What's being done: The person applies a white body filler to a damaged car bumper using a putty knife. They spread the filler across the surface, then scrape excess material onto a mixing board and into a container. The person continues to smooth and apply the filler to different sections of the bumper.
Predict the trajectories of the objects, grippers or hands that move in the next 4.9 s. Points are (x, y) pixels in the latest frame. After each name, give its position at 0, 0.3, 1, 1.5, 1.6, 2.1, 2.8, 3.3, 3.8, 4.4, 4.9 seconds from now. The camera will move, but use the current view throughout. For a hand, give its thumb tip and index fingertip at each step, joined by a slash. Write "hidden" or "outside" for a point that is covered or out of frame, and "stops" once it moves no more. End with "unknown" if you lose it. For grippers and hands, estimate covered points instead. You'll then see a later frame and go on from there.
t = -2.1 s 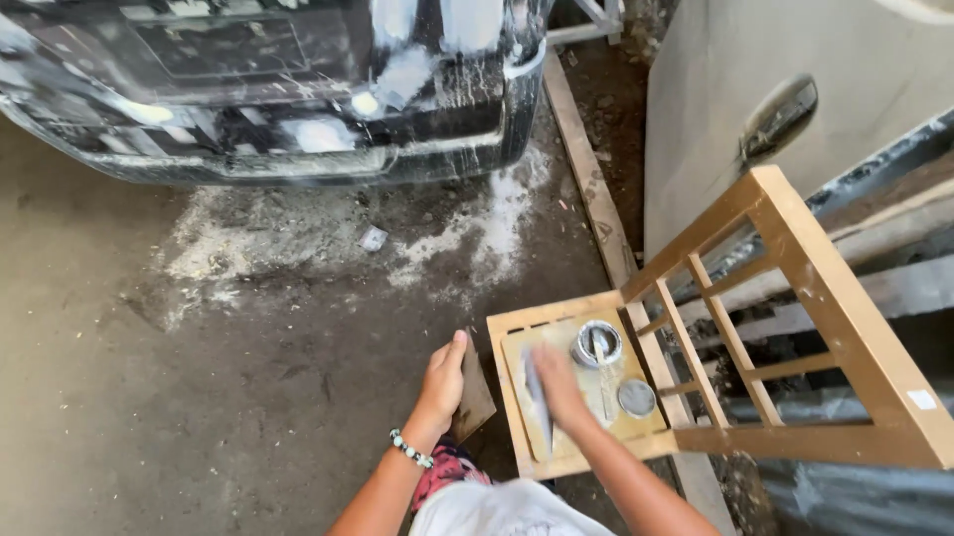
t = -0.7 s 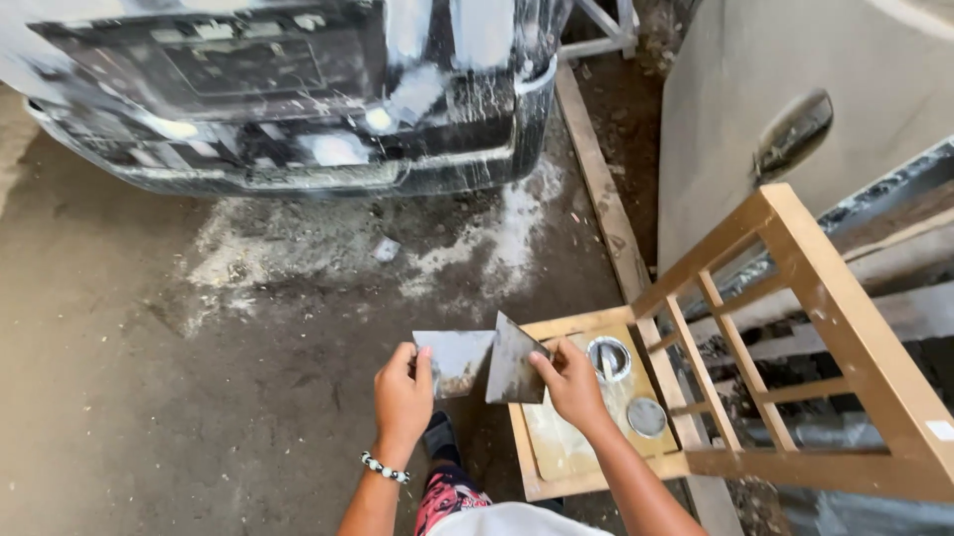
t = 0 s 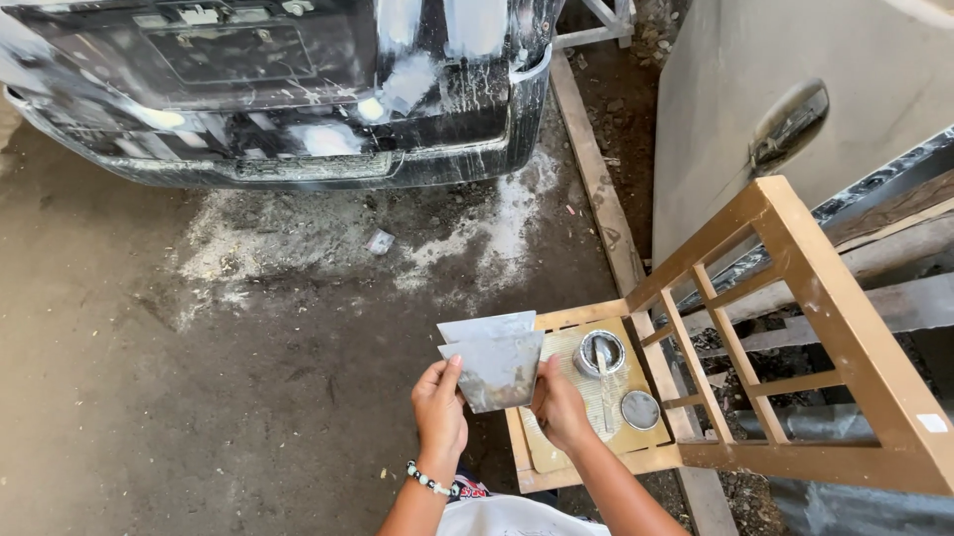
metal putty spreader blade: (486, 329) (454, 337) (478, 368) (469, 360) (467, 361) stops
metal putty spreader blade: (496, 372) (536, 382) (499, 375) (473, 382) (475, 371) (478, 340) (472, 370) (474, 345) (479, 331) (469, 379) (470, 401)
left hand: (456, 363)/(462, 369) (433, 352)/(425, 340) (476, 396)/(482, 347) (419, 335)/(487, 315) (433, 334)/(492, 318) (450, 353)/(482, 314) (445, 351)/(475, 309) (443, 348)/(478, 312) (446, 352)/(475, 316) (450, 349)/(476, 309) (446, 353)/(481, 310)
right hand: (559, 364)/(522, 373) (558, 367)/(549, 353) (504, 393)/(497, 367) (494, 406)/(474, 372) (496, 397)/(475, 362) (495, 370)/(479, 331) (491, 393)/(472, 350) (490, 370)/(474, 330) (494, 356)/(479, 322) (485, 403)/(468, 361) (491, 432)/(466, 388)

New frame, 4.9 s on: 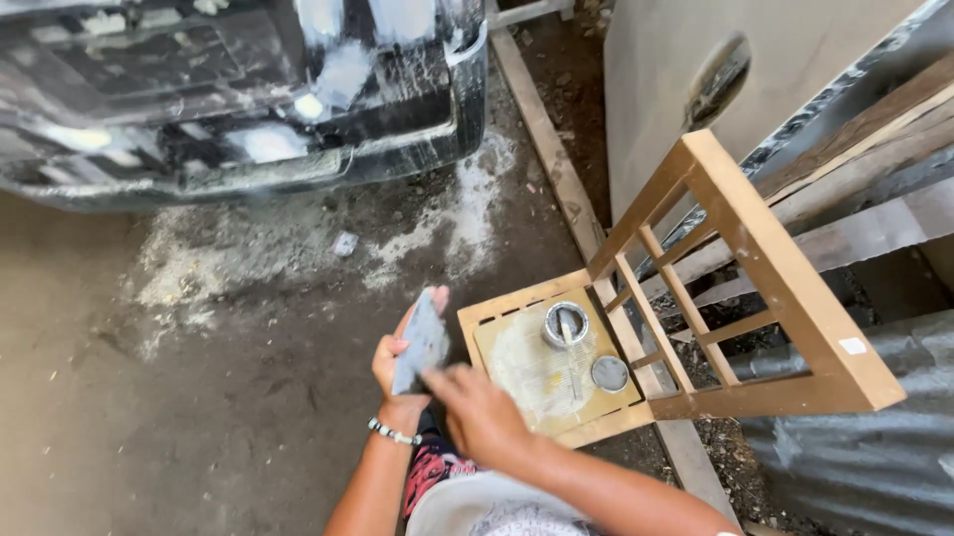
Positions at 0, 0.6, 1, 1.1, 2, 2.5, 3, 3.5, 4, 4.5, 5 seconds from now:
metal putty spreader blade: (419, 345) (426, 371) (417, 379) (417, 381) (352, 443) (296, 458) (378, 448) (462, 385) (506, 360) (512, 339) (514, 324)
metal putty spreader blade: (431, 384) (444, 356) (439, 387) (436, 362) (324, 443) (279, 488) (393, 417) (539, 403) (554, 391) (569, 391) (600, 409)
wooden stirring stick: (568, 350) (568, 350) (568, 350) (568, 350) (568, 350) (568, 350) (568, 350) (568, 350) (574, 319) (573, 321) (582, 316)
left hand: (404, 339)/(436, 293) (407, 358)/(438, 312) (403, 366)/(433, 317) (400, 369)/(430, 320) (327, 419)/(367, 411) (266, 442)/(314, 406) (354, 443)/(376, 416) (443, 377)/(447, 377) (495, 349)/(498, 349) (505, 331)/(506, 329) (507, 315)/(503, 310)
right hand: (455, 412)/(425, 371) (465, 382)/(441, 345) (454, 404)/(431, 364) (456, 389)/(432, 345) (334, 455)/(322, 423) (303, 504)/(269, 468) (396, 423)/(400, 408) (554, 370)/(543, 377) (581, 351)/(578, 354) (583, 348)/(580, 354) (606, 360)/(595, 362)

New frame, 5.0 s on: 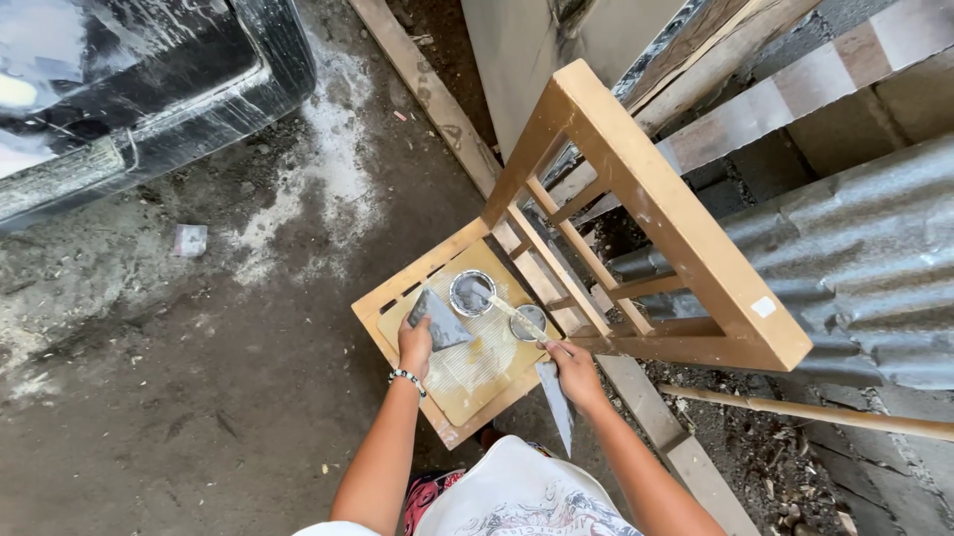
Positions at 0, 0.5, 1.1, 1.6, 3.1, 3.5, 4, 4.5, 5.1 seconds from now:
metal putty spreader blade: (438, 320) (446, 323) (445, 318) (450, 318) (451, 316) (452, 311) (343, 401) outside outside
metal putty spreader blade: (556, 402) (515, 377) (565, 405) (550, 427) (526, 379) (517, 393) (392, 372) (277, 522) outside
wooden stirring stick: (511, 314) (503, 301) (516, 319) (498, 341) (513, 314) (536, 328) stops
left hand: (428, 315)/(421, 307) (436, 318)/(432, 312) (434, 313)/(430, 307) (433, 304)/(435, 305) (428, 302)/(435, 303) (433, 294)/(438, 289) (309, 399)/(318, 390) outside outside
right hand: (549, 345)/(538, 347) (516, 321)/(520, 325) (553, 347)/(542, 351) (533, 374)/(530, 361) (520, 335)/(534, 327) (527, 377)/(519, 373) (408, 386)/(394, 383) (289, 508)/(291, 485) outside

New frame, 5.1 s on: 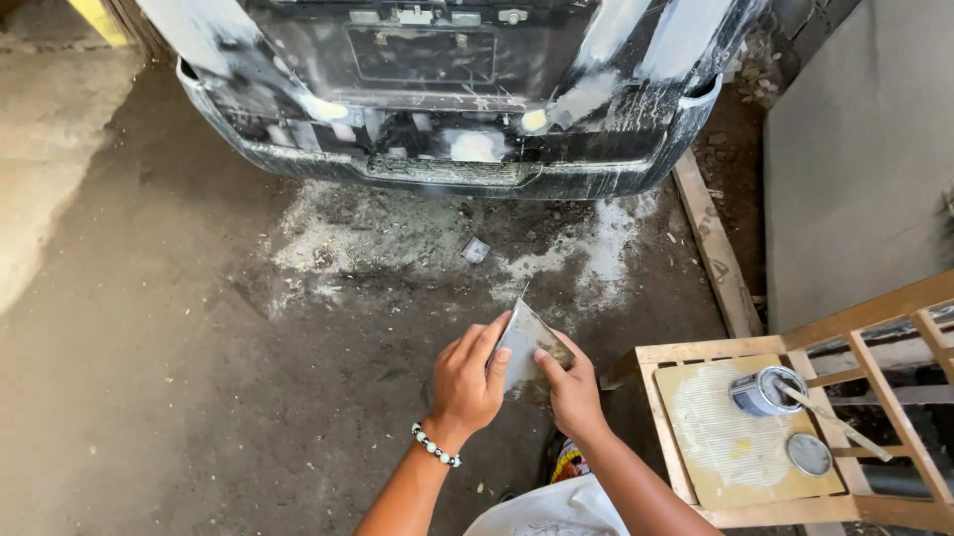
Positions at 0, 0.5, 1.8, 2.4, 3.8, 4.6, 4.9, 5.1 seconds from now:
metal putty spreader blade: (501, 339) (463, 273) (512, 120) (487, 102) (548, 114) (556, 117) stops
metal putty spreader blade: (532, 351) (529, 237) (551, 118) (547, 147) (633, 27) (644, 2) (639, 25) (636, 40)
left hand: (504, 345)/(506, 315) (452, 272)/(453, 262) (508, 135)/(511, 124) (461, 95)/(473, 96) (530, 108)/(539, 111) (536, 112)/(546, 115) (540, 109)/(551, 112) (540, 104)/(550, 106)
right hand: (537, 351)/(533, 333) (546, 242)/(546, 224) (565, 117)/(562, 113) (561, 146)/(557, 147) (626, 47)/(622, 24) (632, 25)/outside (630, 43)/(621, 20) (623, 60)/(615, 38)

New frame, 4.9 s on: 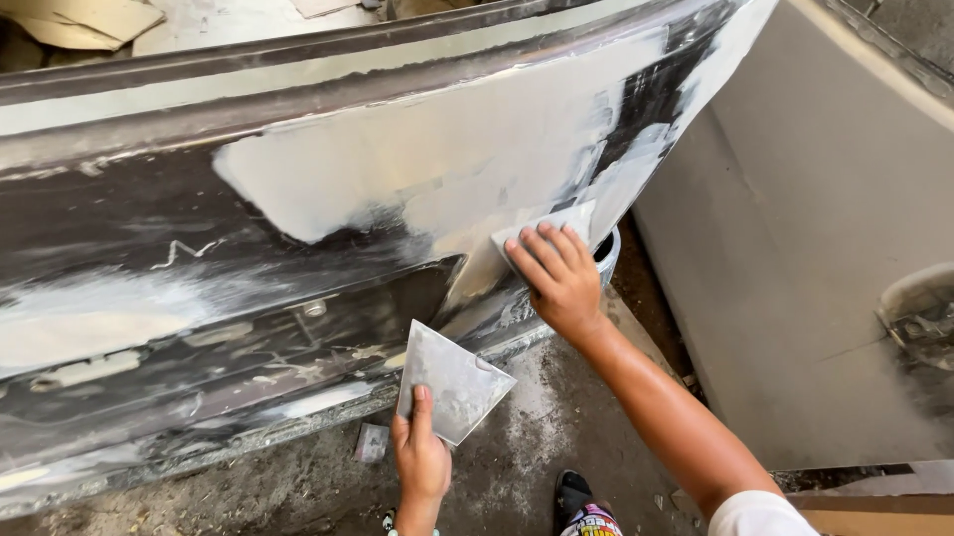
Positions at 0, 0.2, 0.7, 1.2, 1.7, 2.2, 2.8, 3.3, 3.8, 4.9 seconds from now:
metal putty spreader blade: (452, 384) (450, 377) (439, 367) (447, 367) (445, 350) (450, 372) (443, 363) stops
metal putty spreader blade: (544, 238) (542, 249) (543, 229) (531, 255) (531, 326) (492, 359) (568, 253) (560, 220) (545, 263) (539, 252)
left hand: (419, 392)/(438, 377) (417, 385)/(432, 365) (406, 373)/(421, 356) (412, 376)/(428, 359) (424, 365)/(441, 360) (441, 390)/(442, 358) (424, 382)/(429, 356) (422, 386)/(436, 365) (422, 391)/(431, 367) (414, 384)/(426, 361)
right hand: (535, 262)/(513, 239) (528, 277)/(508, 256) (543, 265)/(518, 239) (522, 284)/(496, 263) (541, 347)/(522, 317) (521, 399)/(490, 362) (570, 288)/(545, 258) (550, 251)/(524, 223) (538, 287)/(515, 267) (521, 279)/(504, 259)

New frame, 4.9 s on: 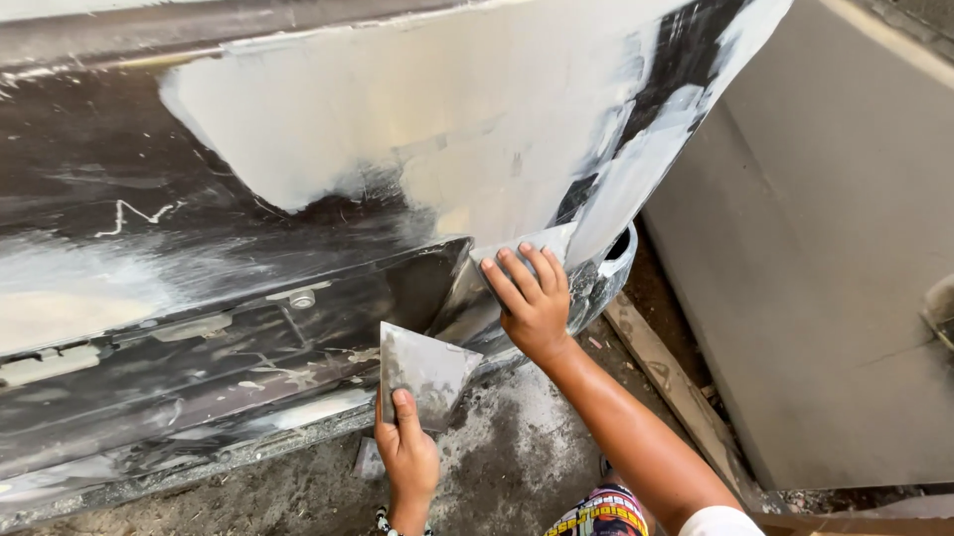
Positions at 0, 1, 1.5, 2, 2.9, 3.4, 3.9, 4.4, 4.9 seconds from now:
metal putty spreader blade: (425, 375) (416, 378) (401, 381) (400, 385) (394, 387) (398, 389) (400, 389) (402, 392) (413, 389)
metal putty spreader blade: (525, 255) (460, 366) (442, 386) (480, 222) (493, 239) (473, 239) (484, 214) (484, 270) (505, 246)
left hand: (399, 394)/(412, 370) (402, 399)/(409, 373) (392, 401)/(399, 373) (383, 409)/(392, 380) (374, 413)/(385, 382) (376, 409)/(387, 380) (382, 411)/(393, 383) (382, 414)/(391, 383) (392, 414)/(403, 384)
right hand: (508, 283)/(488, 262) (484, 392)/(458, 361) (468, 406)/(437, 384) (480, 261)/(436, 229) (498, 275)/(457, 249) (464, 277)/(428, 251) (483, 259)/(443, 223) (489, 310)/(452, 282) (501, 282)/(473, 255)

